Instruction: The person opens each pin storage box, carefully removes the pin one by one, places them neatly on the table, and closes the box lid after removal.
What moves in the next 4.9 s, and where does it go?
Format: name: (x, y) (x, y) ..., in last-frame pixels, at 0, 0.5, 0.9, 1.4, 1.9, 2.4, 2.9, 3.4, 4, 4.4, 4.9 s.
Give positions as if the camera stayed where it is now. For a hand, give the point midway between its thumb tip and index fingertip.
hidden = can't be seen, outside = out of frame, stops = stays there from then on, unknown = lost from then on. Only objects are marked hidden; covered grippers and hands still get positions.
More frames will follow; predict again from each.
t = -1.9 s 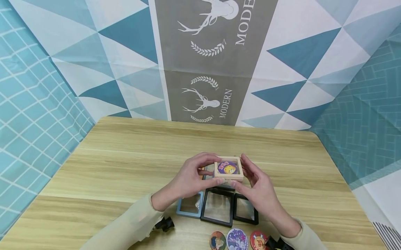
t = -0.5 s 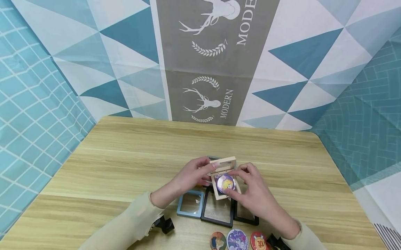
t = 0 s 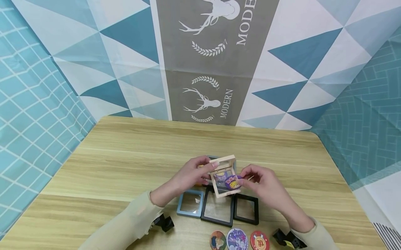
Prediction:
small beige pin box: (224, 177) (221, 177) (221, 180) (221, 182) (222, 185) (223, 188) (226, 184) (227, 181) stops
purple pin with yellow cartoon: (233, 182) (263, 200) (265, 217) (265, 226) stops
left hand: (213, 167) (212, 165) (212, 170) (213, 172) (214, 174) (215, 175) (218, 179) (219, 181) (218, 182) (218, 175) (217, 171)
right hand: (236, 182) (262, 195) (266, 213) (262, 220) (241, 177) (232, 181) (236, 179) (237, 176) stops

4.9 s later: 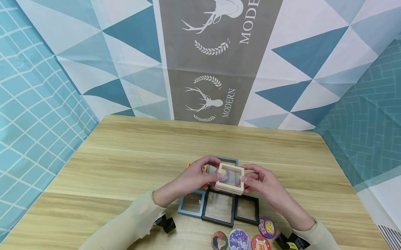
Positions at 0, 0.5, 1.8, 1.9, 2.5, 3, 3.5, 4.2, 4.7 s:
small beige pin box: (230, 178) (230, 179) (232, 178) (234, 178) (249, 180) (252, 184) stops
left hand: (219, 171) (219, 173) (220, 171) (219, 170) (216, 168) (216, 169) (214, 170) (214, 170) (211, 174)
right hand: (239, 174) (238, 174) (239, 175) (241, 174) (253, 174) (256, 181) stops

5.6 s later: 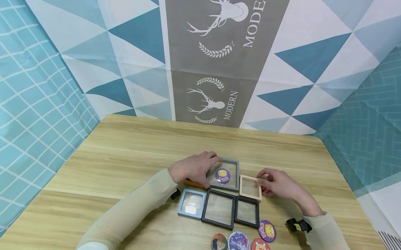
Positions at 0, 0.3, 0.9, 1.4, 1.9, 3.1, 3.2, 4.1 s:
large gray pin box: (223, 174) (222, 169) (235, 158) (240, 163) (239, 164) (237, 167) (236, 167) (228, 167)
purple pin with yellow cartoon: (223, 176) (222, 171) (234, 160) (239, 163) (238, 164) (235, 167) (234, 167) (227, 178)
left hand: (213, 174) (212, 170) (220, 158) (226, 161) (223, 165) (223, 152) (222, 150) (215, 144)
right hand: (255, 182) (257, 178) (250, 162) (247, 164) (244, 166) (237, 168) (238, 168) (229, 180)

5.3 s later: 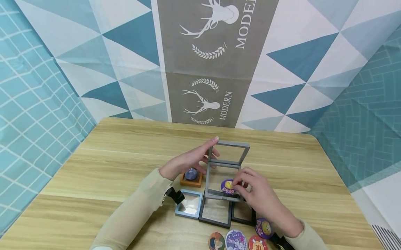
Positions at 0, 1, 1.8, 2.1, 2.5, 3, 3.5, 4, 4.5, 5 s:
left hand: (215, 149) (210, 146) (211, 146) (212, 146) (216, 151) (219, 157) (220, 163) (221, 159) (216, 155) (214, 156)
right hand: (230, 188) outside (229, 238) (241, 182) (246, 164) (245, 166) (249, 163) (248, 162) (247, 162) (245, 164)

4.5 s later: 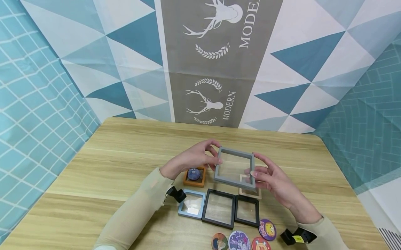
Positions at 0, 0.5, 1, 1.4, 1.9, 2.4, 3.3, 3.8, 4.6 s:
large gray pin box: (236, 169) (233, 169) (226, 169) (219, 169) (223, 173) (222, 178) stops
small orange pin box: (195, 176) (195, 176) (195, 176) (195, 176) (195, 176) (195, 176) (198, 169) (227, 167) (238, 170)
round blue pin: (194, 174) (194, 174) (194, 174) (194, 174) (194, 174) (194, 174) (197, 168) (225, 166) (236, 169)
left hand: (219, 155) (217, 157) (212, 158) (207, 158) (210, 162) (204, 168) (193, 173) (219, 169) (229, 171)
right hand: (251, 163) (249, 164) (245, 167) (247, 164) (248, 163) (249, 163) (248, 163) (241, 168) (240, 170)

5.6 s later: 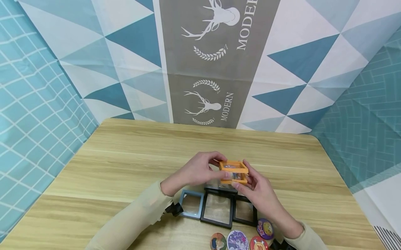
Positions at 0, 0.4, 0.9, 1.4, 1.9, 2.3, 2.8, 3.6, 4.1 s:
small orange pin box: (234, 172) (231, 173) (227, 171) (225, 171) (231, 181) (233, 184) (229, 182) (223, 172) (222, 173)
round blue pin: (232, 171) (228, 173) (226, 177) (224, 176) (230, 185) (232, 190) (236, 189) (230, 224) (215, 244)
left hand: (226, 169) (223, 165) (218, 160) (217, 160) (224, 169) (225, 174) (223, 171) (215, 163) (214, 163)
right hand: (236, 172) (231, 175) (230, 179) (230, 176) (230, 184) (223, 193) (234, 192) (228, 223) outside

